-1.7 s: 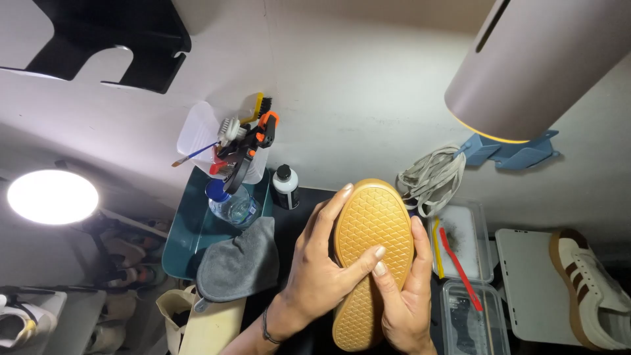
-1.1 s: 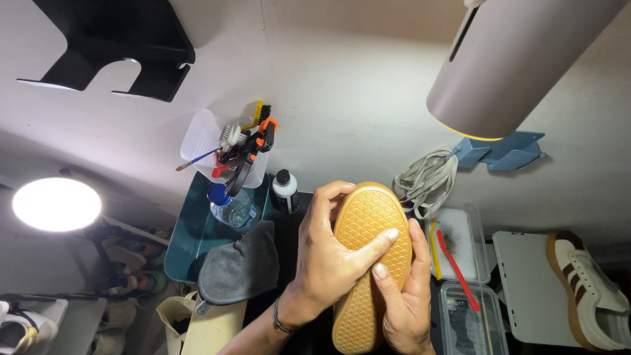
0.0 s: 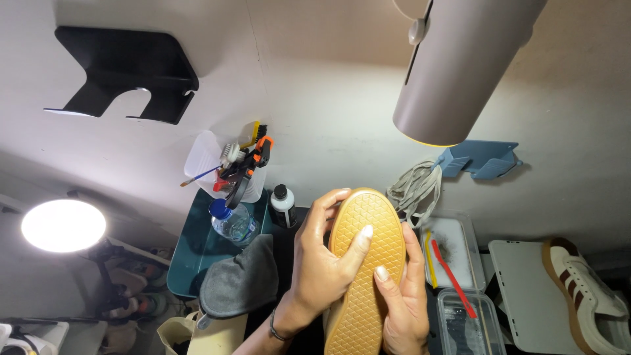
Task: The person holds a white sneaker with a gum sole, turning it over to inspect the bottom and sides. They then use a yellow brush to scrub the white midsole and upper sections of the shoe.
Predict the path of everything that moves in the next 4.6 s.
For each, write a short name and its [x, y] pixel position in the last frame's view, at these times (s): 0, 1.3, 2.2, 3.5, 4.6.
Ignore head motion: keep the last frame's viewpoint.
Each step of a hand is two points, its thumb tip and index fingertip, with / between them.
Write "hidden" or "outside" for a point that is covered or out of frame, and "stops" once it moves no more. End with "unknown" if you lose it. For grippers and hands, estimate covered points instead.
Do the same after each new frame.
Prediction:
white sneaker with gum sole and brown stripes: [362, 276] [356, 269] [355, 262] [356, 269] [359, 266]
left hand: [365, 230]/[347, 194] [327, 201]/[344, 187] [342, 205]/[337, 172] [337, 237]/[330, 181] [350, 249]/[331, 184]
right hand: [381, 272]/[405, 231] [389, 225]/[389, 194] [371, 239]/[397, 195] [370, 261]/[394, 207] [374, 268]/[398, 209]

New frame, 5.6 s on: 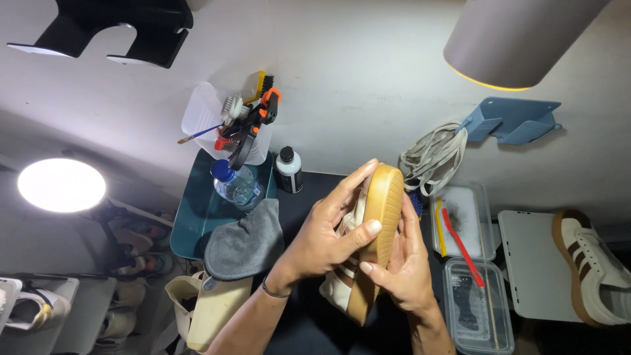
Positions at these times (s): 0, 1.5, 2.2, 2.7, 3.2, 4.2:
white sneaker with gum sole and brown stripes: [367, 245] [376, 229] [391, 226] [383, 230] [362, 239] [349, 240]
left hand: [377, 224]/[373, 164] [301, 207]/[295, 161] [319, 266]/[296, 202] [331, 292]/[300, 231] [349, 311]/[299, 267] [343, 301]/[304, 256]
right hand: [364, 262]/[399, 191] [431, 292]/[455, 228] [454, 259]/[468, 205] [445, 245]/[453, 184] [400, 224]/[416, 160] [382, 180]/[373, 165]

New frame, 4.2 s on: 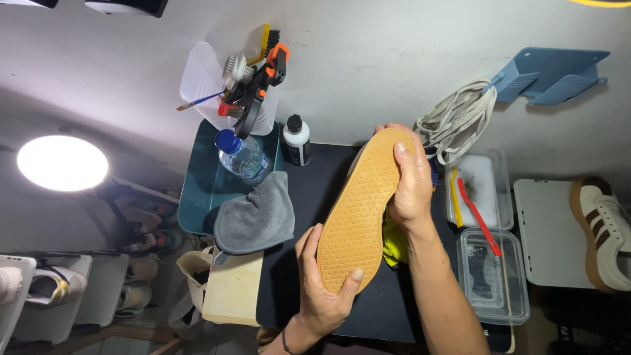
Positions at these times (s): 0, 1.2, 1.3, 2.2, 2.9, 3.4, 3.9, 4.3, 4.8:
white sneaker with gum sole and brown stripes: [363, 210] [374, 197] [373, 200] [379, 232] [385, 226] [384, 228] [384, 233] [382, 237] [380, 239]
left hand: [358, 273]/[316, 228] [367, 259]/[323, 199] [369, 262]/[325, 204] [384, 238]/[346, 229] [375, 228]/[355, 216] [357, 216]/[354, 220] [390, 233]/[357, 209] [395, 227]/[359, 217] [393, 226]/[355, 220]
right hand: [399, 145]/[388, 130] [426, 166]/[431, 138] [422, 167]/[424, 139] [416, 168]/[400, 147] [432, 164]/[414, 140] [426, 168]/[409, 144] [435, 170]/[415, 148] [433, 175]/[413, 151] [427, 180]/[409, 155]

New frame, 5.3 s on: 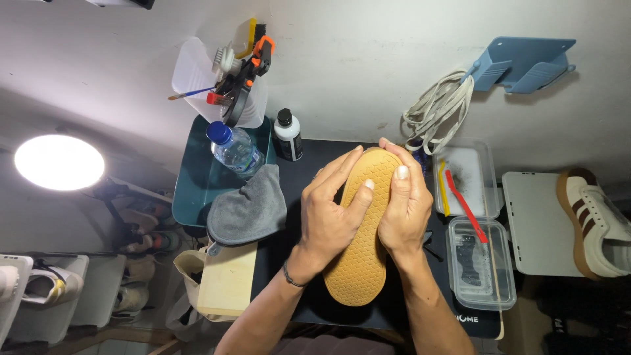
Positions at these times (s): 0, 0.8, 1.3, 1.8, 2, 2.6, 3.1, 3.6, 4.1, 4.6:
white sneaker with gum sole and brown stripes: [364, 227] [362, 225] [364, 220] [363, 222] [360, 227] [351, 238] [349, 242] [349, 245] [350, 245] [357, 243]
left hand: [368, 183]/[362, 146] [353, 170]/[364, 148] [361, 176]/[366, 141] [357, 171]/[367, 141] [359, 171]/[369, 141] [371, 179]/[385, 153] [365, 177]/[378, 154] stops
right hand: [407, 165]/[388, 142] [407, 171]/[391, 146] [400, 162]/[390, 153] [370, 174]/[389, 152] [368, 183]/[388, 158] [376, 199]/[390, 174] [374, 194]/[385, 171] [374, 200]/[384, 173] [388, 180]/[384, 174] [400, 171]/[391, 171]

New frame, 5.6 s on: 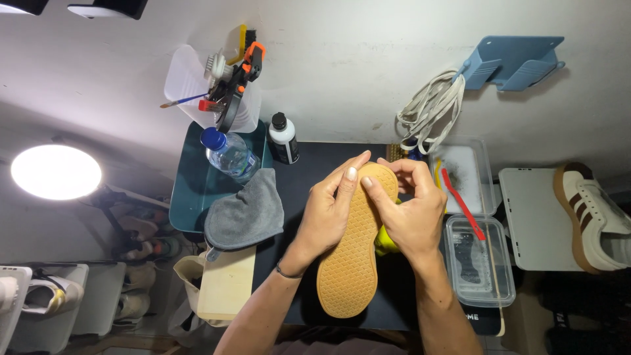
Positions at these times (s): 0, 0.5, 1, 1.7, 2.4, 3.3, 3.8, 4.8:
white sneaker with gum sole and brown stripes: [357, 241] [356, 228] [366, 215] [364, 209] [368, 209] [370, 208] [368, 200] [366, 192]
left hand: [353, 170]/[369, 152] [335, 152]/[355, 138] [353, 188]/[350, 158] [350, 211]/[342, 171] [355, 209]/[344, 172] [370, 203]/[353, 171] [362, 248]/[344, 174] [334, 221]/[333, 183]
right hand: [365, 177]/[388, 166] [356, 221]/[392, 168] [363, 229]/[397, 177] [358, 224]/[401, 177] [362, 225]/[405, 176] [366, 224]/[409, 175] [378, 198]/[396, 163] [372, 189]/[394, 161]

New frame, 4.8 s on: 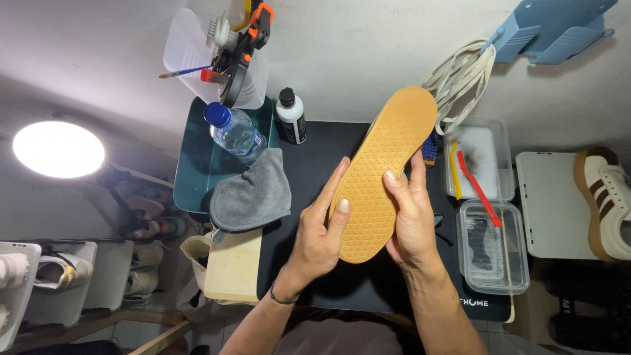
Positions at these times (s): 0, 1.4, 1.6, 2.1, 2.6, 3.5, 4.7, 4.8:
white sneaker with gum sole and brown stripes: [381, 175] [363, 187] [361, 191] [365, 201] [361, 203] [357, 236] [330, 234] [330, 235]
yellow cloth: hidden [410, 206] [410, 206] [410, 206] [410, 206] [410, 206] [398, 205] [391, 207]
left hand: [346, 204]/[345, 164] [356, 238]/[369, 208] [372, 223]/[374, 194] [369, 163]/[386, 132] [379, 186]/[356, 164] [355, 280]/[369, 240] [372, 219]/[350, 183] [372, 219]/[351, 182]
right hand: [387, 171]/[410, 141] [364, 214]/[373, 176] [375, 210]/[373, 171] [378, 223]/[374, 182] [360, 235]/[369, 185] [398, 202]/[347, 185] [390, 226]/[391, 188] [386, 229]/[379, 200]

